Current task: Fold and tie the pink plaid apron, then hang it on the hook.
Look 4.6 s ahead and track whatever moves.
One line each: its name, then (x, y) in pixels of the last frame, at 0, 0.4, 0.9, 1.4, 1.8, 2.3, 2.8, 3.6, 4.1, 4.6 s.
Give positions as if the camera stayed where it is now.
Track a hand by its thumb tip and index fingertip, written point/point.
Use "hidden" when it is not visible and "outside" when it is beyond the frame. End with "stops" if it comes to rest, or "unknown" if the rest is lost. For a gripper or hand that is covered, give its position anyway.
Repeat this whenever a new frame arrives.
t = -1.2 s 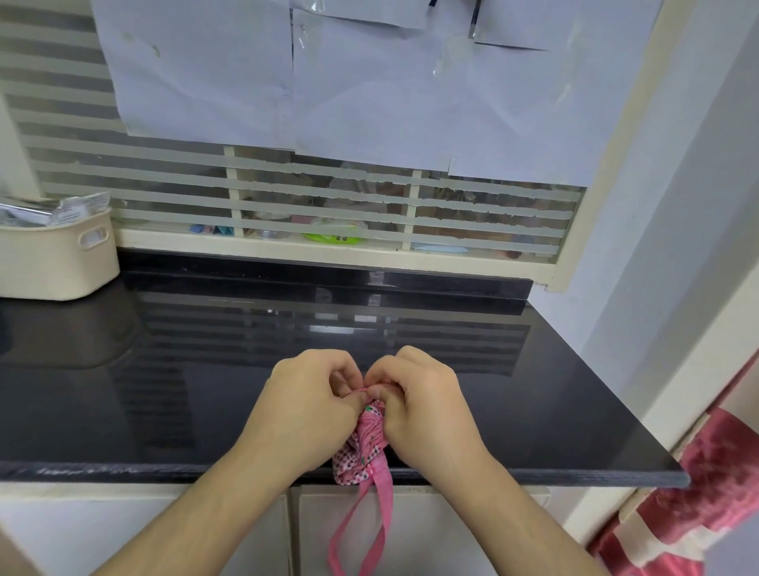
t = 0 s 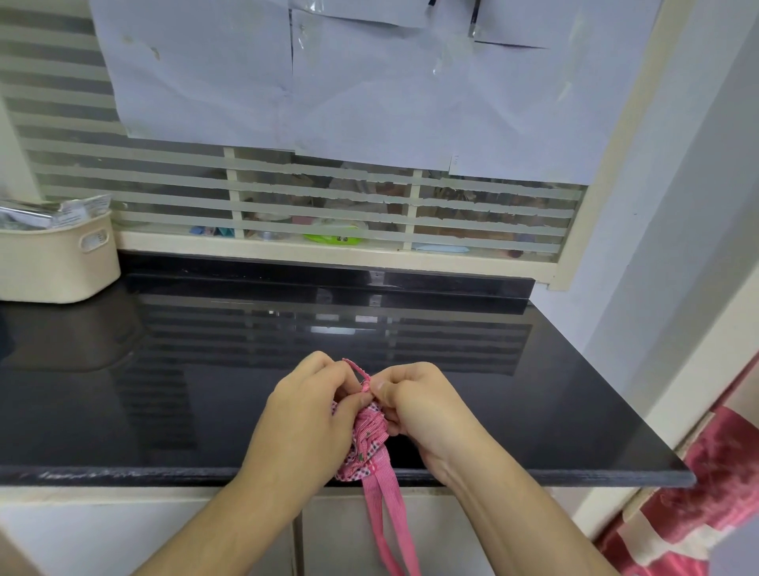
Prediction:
pink plaid apron: (364, 439) (355, 432) (356, 435) (358, 435) (346, 416) (311, 376) (281, 406) (360, 416) (324, 220) outside
left hand: (367, 395)/(363, 405) (328, 397)/(317, 408) (317, 407)/(315, 416) (318, 406)/(320, 419) (375, 410)/(365, 420) (311, 372)/(321, 370) (296, 390)/(295, 395) (311, 316)/(281, 266) (327, 176)/(343, 153) outside
right hand: (377, 394)/(357, 407) (391, 401)/(386, 418) (399, 406)/(389, 417) (401, 402)/(392, 417) (376, 399)/(360, 411) (399, 433)/(416, 462) (506, 430)/(467, 442) (339, 247)/(308, 254) (324, 165)/(308, 155) outside

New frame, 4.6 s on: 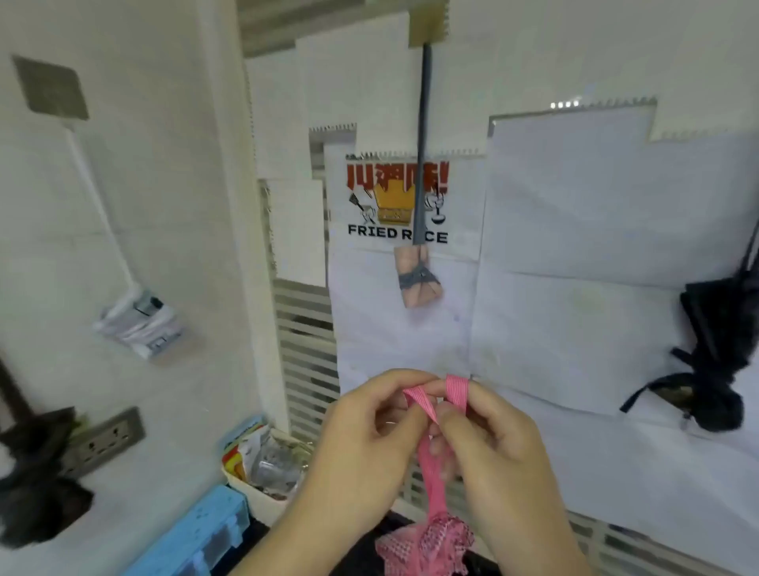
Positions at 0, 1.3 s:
pink plaid apron: (427, 546) outside
left hand: (423, 405)/(445, 390) outside
right hand: (435, 410)/(415, 407) outside

